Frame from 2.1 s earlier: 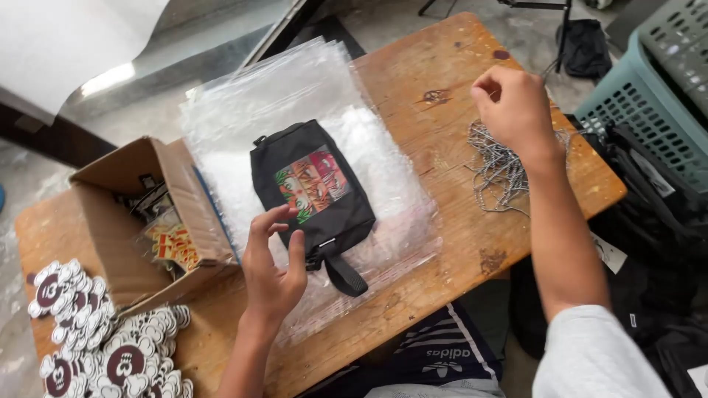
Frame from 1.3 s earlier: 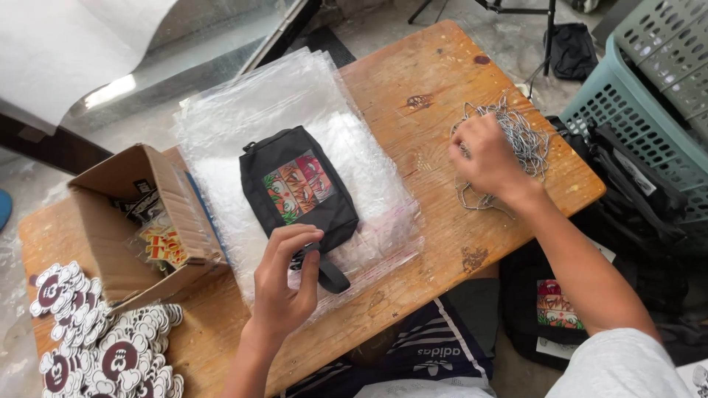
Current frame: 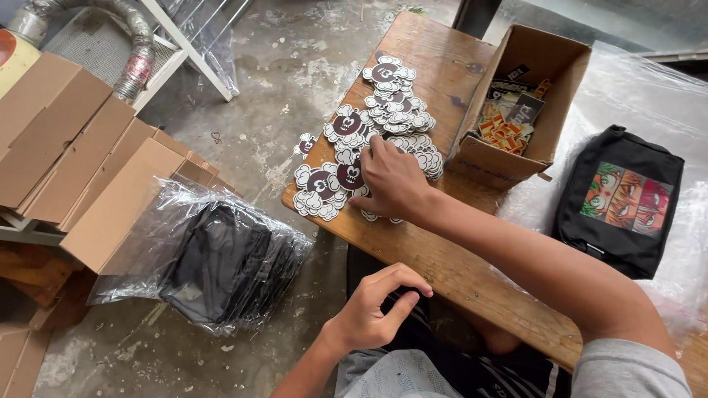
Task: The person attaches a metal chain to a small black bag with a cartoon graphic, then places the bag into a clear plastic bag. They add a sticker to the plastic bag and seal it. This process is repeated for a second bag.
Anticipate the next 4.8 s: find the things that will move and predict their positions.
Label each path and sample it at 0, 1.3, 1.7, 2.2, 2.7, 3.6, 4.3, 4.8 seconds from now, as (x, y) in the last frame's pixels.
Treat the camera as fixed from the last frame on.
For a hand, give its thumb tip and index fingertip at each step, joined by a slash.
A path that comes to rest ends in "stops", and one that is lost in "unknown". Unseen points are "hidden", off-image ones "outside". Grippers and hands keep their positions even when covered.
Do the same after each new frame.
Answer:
black pouch with cartoon graphic: (619, 201) (619, 201) (619, 201) (619, 201) (619, 201) (619, 201) (638, 199) (657, 198)
skull-and-crossbones tag: (354, 175) (699, 206) (679, 220) (682, 226) (682, 230) hidden (633, 298) (633, 298)
silver chain string: hidden hidden (701, 229) (698, 224) (688, 229) outside (624, 246) (627, 246)
left hand: (415, 293)/(426, 293) (684, 218)/(706, 217) (662, 225)/outside (664, 229)/outside (648, 219)/(699, 225) (596, 257)/(655, 255) (615, 254)/(594, 257) (619, 259)/(609, 269)
right hand: (349, 203)/(373, 165) outside outside (703, 231)/(705, 232) (691, 240)/(681, 229) outside (628, 269)/(626, 274) (620, 272)/(620, 276)

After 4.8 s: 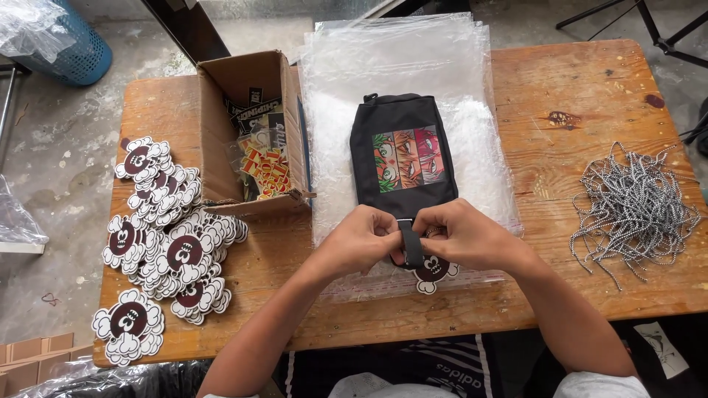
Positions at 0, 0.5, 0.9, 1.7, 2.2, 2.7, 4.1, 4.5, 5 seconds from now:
skull-and-crossbones tag: (433, 269) (416, 241) (416, 241) (416, 238) (416, 239) (416, 239) (409, 243) (415, 240) (416, 238)
left hand: (402, 239)/(400, 253) (388, 200)/(394, 211) (400, 202)/(401, 199) (402, 205)/(407, 199) (403, 202)/(405, 197) (405, 202)/(404, 196) (401, 213)/(403, 218) (407, 214)/(413, 212) (405, 209)/(409, 205)
right hand: (415, 246)/(416, 250) (440, 196)/(424, 200) (434, 201)/(411, 197) (425, 198)/(424, 199) (410, 201)/(407, 193) (406, 208)/(405, 201) (414, 220)/(417, 224) (413, 214)/(412, 218) (418, 206)/(415, 200)

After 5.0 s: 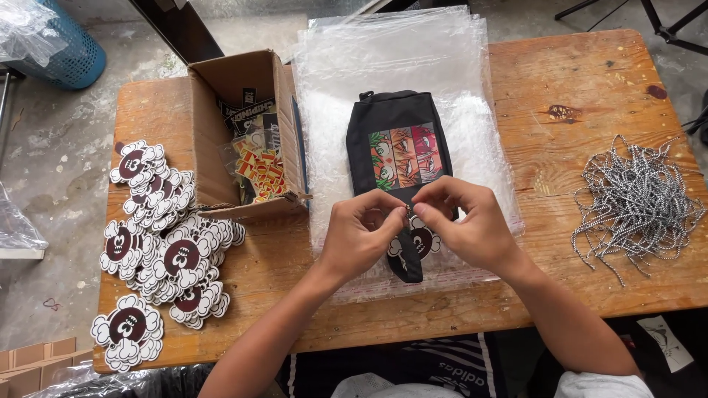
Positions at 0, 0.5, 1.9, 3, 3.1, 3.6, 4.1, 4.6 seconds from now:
black pouch with cartoon graphic: (398, 160) (398, 160) (398, 160) (401, 161) (401, 161) (395, 168) (400, 168) (465, 206)
skull-and-crossbones tag: (415, 240) (403, 247) (411, 240) (420, 241) (419, 241) (441, 221) (400, 184) (467, 221)
silver chain string: (409, 212) (403, 222) (407, 216) (409, 215) (407, 215) (405, 226) (399, 216) (473, 276)
left hand: (403, 211)/(408, 206) (402, 216)/(405, 217) (403, 210)/(408, 212) (397, 207)/(398, 207) (396, 208)/(396, 206) (380, 212)/(378, 204) (379, 196)/(355, 171) (456, 219)/(439, 201)
right hand: (417, 207)/(413, 201) (412, 211)/(412, 216) (411, 209)/(412, 211) (427, 218)/(437, 208) (435, 245)/(453, 239) (442, 201)/(438, 195) (436, 184)/(451, 180) (573, 295)/(530, 221)

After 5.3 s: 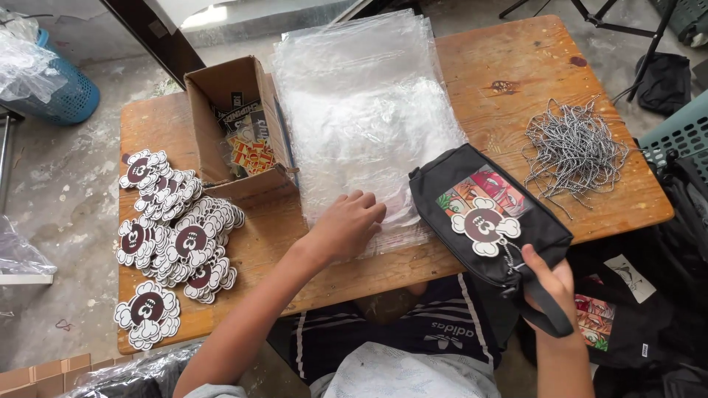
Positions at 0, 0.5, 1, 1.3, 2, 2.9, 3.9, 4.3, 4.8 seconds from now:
black pouch with cartoon graphic: (488, 216) (473, 242) (418, 163) (399, 133) (399, 119) (397, 129) (395, 131) (396, 124) (396, 124)
skull-and-crossbones tag: (485, 226) (469, 252) (413, 167) (391, 133) (389, 118) (391, 132) stops
silver chain string: (508, 258) (503, 281) (427, 197) hidden hidden hidden hidden hidden hidden
clear plastic bag: (365, 135) (376, 129) (385, 134) (384, 135) (378, 136) (379, 139) (380, 144) (370, 138) (370, 138)
left hand: (380, 230)/(377, 220) (391, 193)/(386, 193) (413, 196)/(409, 192) (415, 189)/(413, 186) (395, 240)/(394, 198) (356, 256)/(330, 230) (388, 198)/(378, 154) (263, 180)/(247, 154) (274, 189)/(255, 173)
right hand: (527, 246)/(523, 219) (519, 268)/(510, 242) (441, 191)/(433, 192) (411, 179)/(411, 184) (423, 149)/(410, 149) (446, 248)/(452, 226) (400, 195)/(400, 149) (299, 142)/(302, 128) (234, 114)/(240, 114)

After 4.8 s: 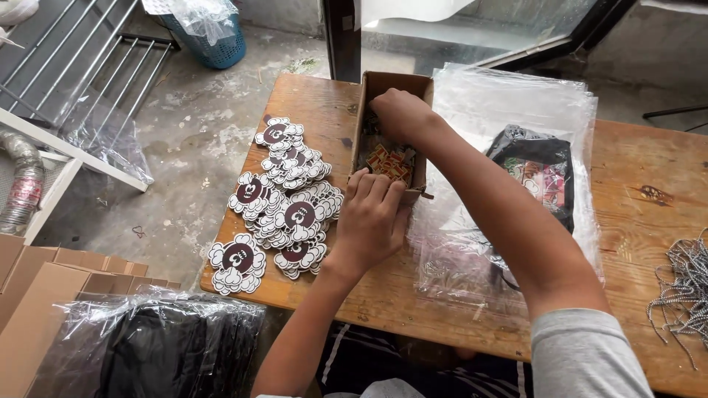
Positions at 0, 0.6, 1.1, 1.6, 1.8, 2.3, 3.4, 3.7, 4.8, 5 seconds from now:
black pouch with cartoon graphic: (533, 182) (533, 182) (533, 182) (533, 182) (533, 182) (533, 182) (533, 182) (533, 182) (529, 200) (530, 198)
clear plastic bag: (511, 193) (511, 193) (529, 191) (545, 195) (544, 196) (529, 195) (525, 200) (522, 196) (527, 185) (528, 182)
narrow black lettered sticker: hidden (496, 116) hidden hidden hidden (577, 185) (577, 185) (577, 185) (573, 189) (572, 189)
left hand: (409, 209)/(402, 189) (420, 203)/(414, 177) (499, 283)/(516, 268) (550, 269)/(560, 268) (554, 274)/(562, 276) (493, 290)/(529, 267) (422, 277)/(454, 264) (422, 280)/(447, 264) (440, 264)/(452, 243) (443, 262)/(444, 242)
right hand: (383, 122)/(389, 124) (505, 99)/(514, 84) (610, 327)/(615, 321) (530, 264)/(554, 236) (581, 238)/(600, 203) (491, 285)/(511, 285) (615, 305)/(601, 301) (609, 297)/(609, 301) (621, 260)/(609, 270) (634, 251)/(618, 261)

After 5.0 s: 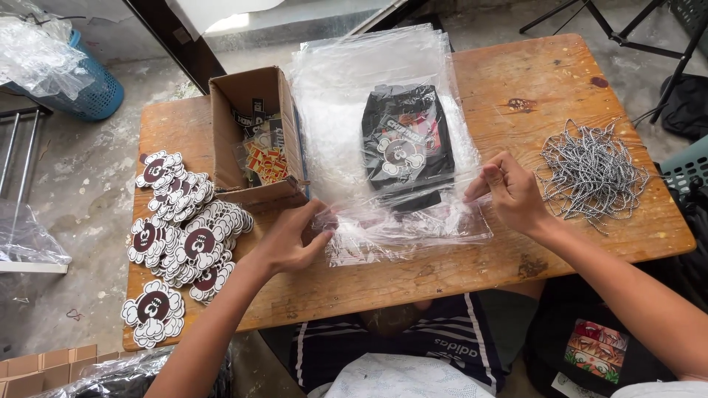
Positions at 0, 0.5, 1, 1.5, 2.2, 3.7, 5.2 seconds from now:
black pouch with cartoon graphic: (407, 147) (407, 146) (407, 147) (411, 145) (411, 140) (305, 288) outside
clear plastic bag: (389, 135) (387, 129) (386, 130) (388, 131) (389, 131) (311, 288) outside
left hand: (331, 238)/(330, 218) (320, 202)/(324, 208) (326, 187)/(330, 196) (335, 200)/(327, 169) (396, 208)/(416, 183) (234, 317)/(207, 289) outside
right hand: (487, 166)/(483, 179) (484, 149)/(478, 163) (485, 137)/(479, 153) (458, 141)/(467, 155) (465, 134)/(469, 149) (390, 252)/(373, 239) outside/(64, 389)

